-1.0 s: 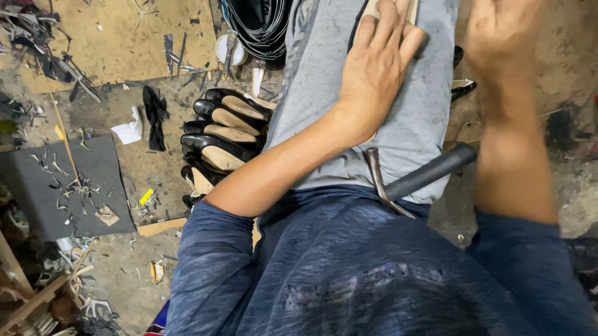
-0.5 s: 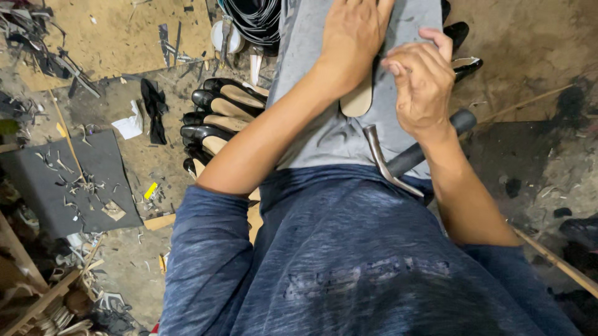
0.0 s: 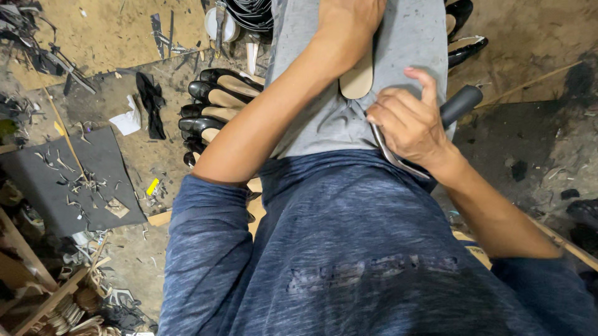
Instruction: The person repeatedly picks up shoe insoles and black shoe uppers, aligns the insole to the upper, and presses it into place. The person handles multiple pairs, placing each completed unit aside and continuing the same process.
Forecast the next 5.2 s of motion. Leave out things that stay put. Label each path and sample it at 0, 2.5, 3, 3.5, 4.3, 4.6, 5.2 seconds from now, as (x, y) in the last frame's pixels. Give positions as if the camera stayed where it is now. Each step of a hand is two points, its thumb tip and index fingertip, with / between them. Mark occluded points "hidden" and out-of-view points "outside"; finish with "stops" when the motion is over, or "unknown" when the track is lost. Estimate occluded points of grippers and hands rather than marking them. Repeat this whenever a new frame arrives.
beige insole: (358, 51) (414, 1) outside outside (415, 7) stops
glossy black shoe upper: hidden hidden (323, 0) (190, 69) (216, 168) (201, 161) (201, 161)
glossy black shoe upper: (465, 50) (465, 50) (465, 50) (465, 50) (465, 50) (465, 50) (481, 40)
thin marking tool: (364, 110) (416, 59) (417, 58) (429, 59) hidden hidden (427, 99)
right hand: (368, 113)/(373, 111) (401, 53)/(416, 26) (401, 54)/(417, 25) (412, 54)/(423, 28) outside (456, 58)/(460, 55) (449, 54)/(443, 60)

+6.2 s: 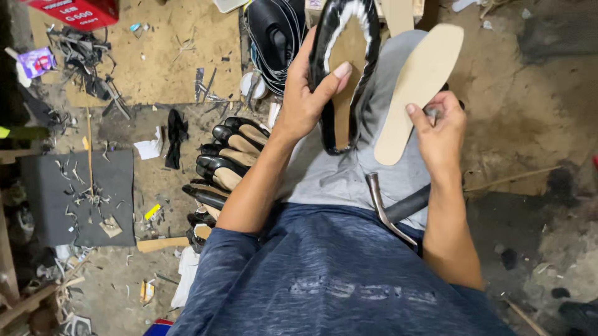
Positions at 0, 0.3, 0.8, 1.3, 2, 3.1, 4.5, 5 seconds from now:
beige insole: (418, 91) (376, 109) (351, 118) (349, 117) (345, 118) (341, 119) (298, 90) (296, 91)
glossy black shoe upper: (344, 75) (319, 82) (300, 90) (281, 87) (275, 96) (272, 97) hidden hidden
left hand: (343, 71)/(334, 28) (335, 67)/(332, 26) (354, 77)/(346, 37) (351, 76)/(344, 38) (344, 78)/(341, 45) (336, 77)/(337, 46) unknown
right hand: (408, 104)/(420, 100) (388, 125)/(388, 124) (367, 133)/(365, 133) (367, 132)/(367, 133) (362, 130)/(361, 130) (358, 131)/(356, 131) (325, 148)/(332, 130) (323, 148)/(330, 131)

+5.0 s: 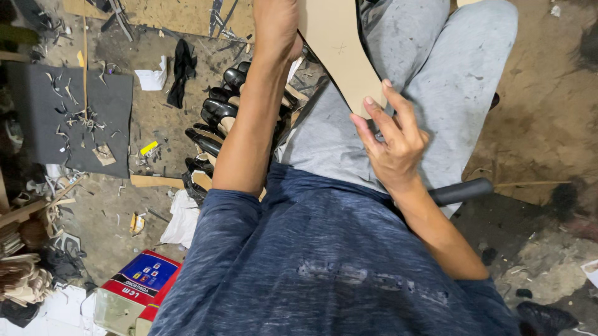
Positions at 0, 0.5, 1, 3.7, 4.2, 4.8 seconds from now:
beige insole: (340, 45) (343, 42) (423, 85) (415, 66) (421, 66) (419, 69)
glossy black shoe upper: hidden (339, 44) (422, 72) (402, 68) (407, 60) (415, 60)
right hand: (353, 118)/(368, 101) (357, 118)/(370, 102) (382, 146)/(423, 94) unknown

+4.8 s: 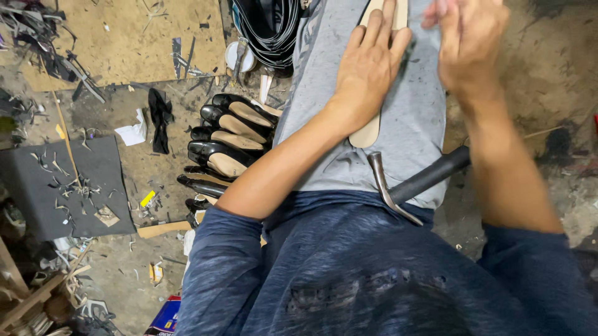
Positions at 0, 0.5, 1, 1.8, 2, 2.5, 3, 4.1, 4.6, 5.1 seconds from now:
beige insole: (376, 67) (368, 90) (367, 93) (379, 77) (375, 68) (416, 75) (415, 81) stops
glossy black shoe upper: (369, 61) (365, 87) (362, 91) (366, 76) (357, 79) (379, 75) (362, 69) (354, 84) (311, 84) (203, 207)
thin marking tool: hidden (385, 118) (369, 156) (386, 134) (391, 128) (404, 113) hidden hidden hidden hidden
left hand: (384, 58)/(399, 30) (383, 61)/(399, 30) (375, 69)/(393, 42) (381, 67)/(397, 28) (380, 57)/(380, 31) (360, 36)/(367, 20) (314, 44)/(340, 3) (307, 78)/(332, 27) (283, 59)/(282, 31) (177, 177)/(154, 189)
right hand: (448, 7)/(436, 26) (395, 125)/(393, 130) (363, 170)/(370, 164) (329, 120)/(343, 119) (343, 121)/(352, 121) (374, 116)/(420, 74) (366, 142)/(366, 96) (345, 159)/(351, 117) (350, 150)/(343, 119) (402, 105)/(395, 96)

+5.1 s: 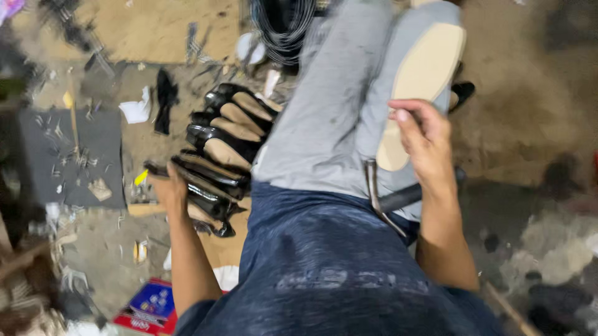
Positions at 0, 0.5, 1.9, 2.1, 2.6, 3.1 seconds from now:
beige insole: (420, 86) (420, 86) (420, 86) (420, 86) (432, 77) (368, 91)
glossy black shoe upper: (194, 191) (196, 172) stops
glossy black shoe upper: (461, 94) (461, 94) (484, 44) (523, 52) (348, 53) (320, 78)
thin marking tool: hidden (475, 132) hidden (547, 121) hidden hidden
left hand: (174, 159)/(150, 167) (189, 167)/(157, 172) (368, 52)/outside (414, 35)/outside (367, 59)/(346, 8) (317, 37)/outside
right hand: (400, 114)/(395, 104) (490, 91)/(488, 86) (485, 87)/(488, 78) (515, 124)/(505, 103) (404, 103)/(438, 73) (377, 120)/(380, 118)

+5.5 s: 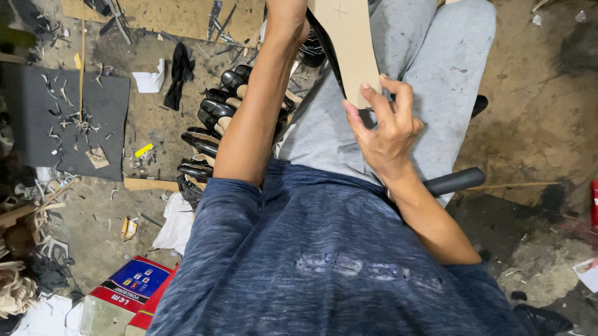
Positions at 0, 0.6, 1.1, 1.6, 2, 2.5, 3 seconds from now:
beige insole: (348, 33) (348, 36) (386, 47) (419, 73) (421, 72) (420, 57) (406, 63)
glossy black shoe upper: hidden hidden (360, 58) (399, 72) (410, 69) (397, 58) (395, 61)
thin marking tool: hidden hidden hidden (405, 125) (405, 127) (389, 112) (372, 97)
right hand: (347, 103)/(365, 86) (347, 103)/(363, 85) (371, 119)/(386, 104) (375, 133)/(419, 79) (378, 132)/(424, 81) (474, 75)/(478, 66) (377, 88)/(377, 86)

